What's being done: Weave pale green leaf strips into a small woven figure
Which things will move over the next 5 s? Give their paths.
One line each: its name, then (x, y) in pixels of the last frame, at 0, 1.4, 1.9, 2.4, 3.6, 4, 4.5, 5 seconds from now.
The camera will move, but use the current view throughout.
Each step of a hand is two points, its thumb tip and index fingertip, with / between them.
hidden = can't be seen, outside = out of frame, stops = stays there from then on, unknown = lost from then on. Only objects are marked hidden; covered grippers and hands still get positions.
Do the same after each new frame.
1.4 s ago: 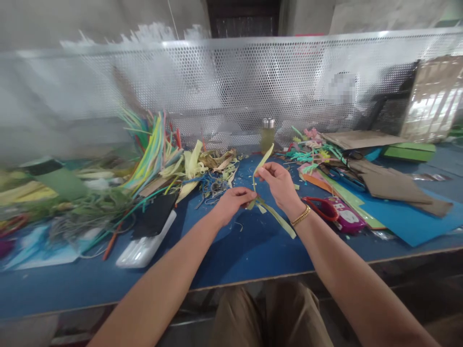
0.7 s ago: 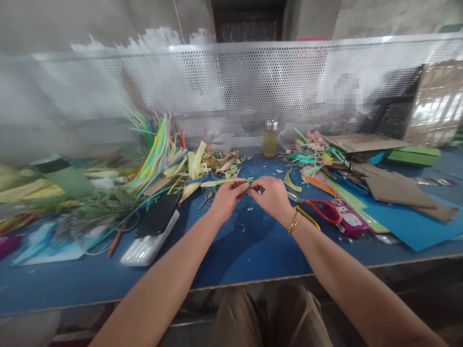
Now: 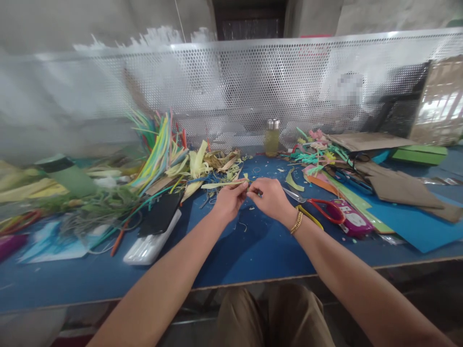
pale green woven leaf strips: (245, 184) (250, 190) (251, 190) (252, 188) (246, 189) (248, 183) (242, 194) (246, 183)
left hand: (251, 185)/(247, 183) (252, 187)/(247, 188) (258, 195)/(254, 190) (254, 188)/(251, 188) (254, 195)/(253, 193) (255, 190)/(255, 191) (254, 189)/(253, 191) (244, 178)/(241, 178)
right hand: (249, 194)/(252, 197) (256, 188)/(256, 192) (253, 183)/(251, 186) (252, 183)/(255, 184) (244, 191)/(245, 185) (250, 183)/(249, 186) (246, 191)/(241, 196) (266, 172)/(262, 171)

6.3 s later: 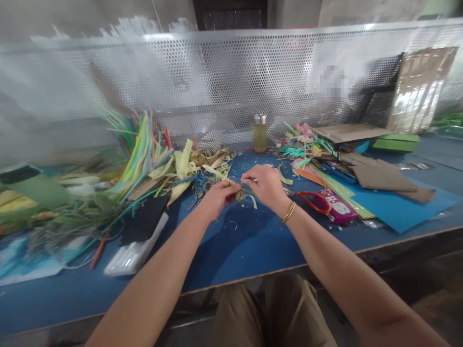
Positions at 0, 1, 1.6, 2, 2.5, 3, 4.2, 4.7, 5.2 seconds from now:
left hand: (243, 186)/(238, 189) (238, 183)/(232, 180) (239, 183)/(233, 179) (239, 182)/(238, 179) (236, 182)/(234, 178) (237, 185)/(232, 181) (239, 186)/(237, 185) (243, 187)/(239, 187) (235, 184)/(234, 180)

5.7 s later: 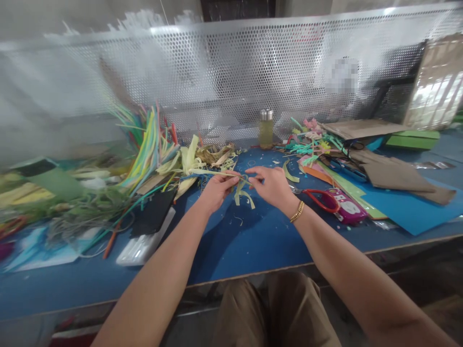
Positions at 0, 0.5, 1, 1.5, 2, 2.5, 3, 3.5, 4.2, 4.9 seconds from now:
pale green woven leaf strips: (242, 183) (243, 184) (243, 186) (247, 191) (247, 189) (249, 192) (242, 181) stops
left hand: (241, 181)/(239, 177) (244, 182)/(242, 181) (245, 184)/(242, 183) (251, 192)/(248, 189) (251, 187)/(248, 188) (254, 193)/(249, 194) (242, 177)/(241, 173) (246, 184)/(245, 177) (243, 179)/(241, 175) (245, 183)/(239, 180)
right hand: (250, 179)/(245, 174) (249, 181)/(249, 184) (251, 180)/(251, 183) (243, 183)/(242, 183) (248, 175)/(248, 179) (245, 178)/(246, 182) (242, 184)/(249, 187) (251, 183)/(252, 188) (247, 180)/(250, 185) (247, 181)/(247, 183)

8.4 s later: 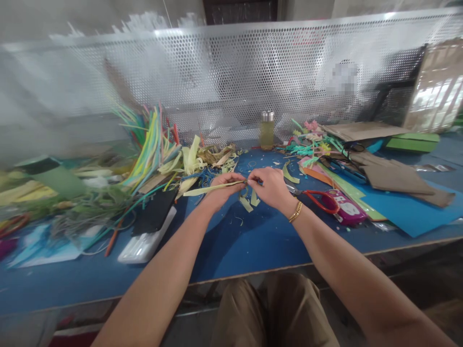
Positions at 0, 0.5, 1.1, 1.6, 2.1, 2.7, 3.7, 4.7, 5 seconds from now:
left hand: (247, 186)/(245, 181) (244, 185)/(241, 177) (247, 188)/(244, 185) (248, 187)/(245, 186) (249, 188)/(245, 185) (247, 186)/(245, 187) (248, 186)/(245, 188) (249, 189)/(247, 187) (252, 190)/(250, 190)

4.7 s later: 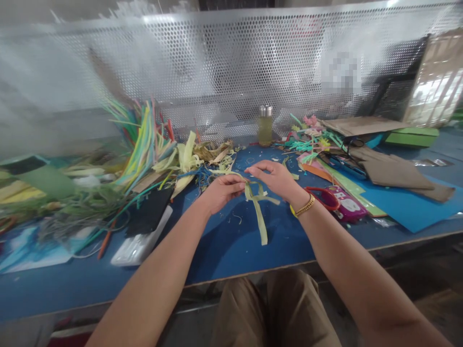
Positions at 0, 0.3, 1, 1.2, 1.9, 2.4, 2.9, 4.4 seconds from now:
left hand: (247, 187)/(245, 184) (250, 188)/(248, 188) (251, 189)/(247, 189) (245, 181)/(242, 184) (246, 182)/(242, 186) (249, 188)/(241, 190) (241, 177)/(238, 180) (242, 189)/(240, 193)

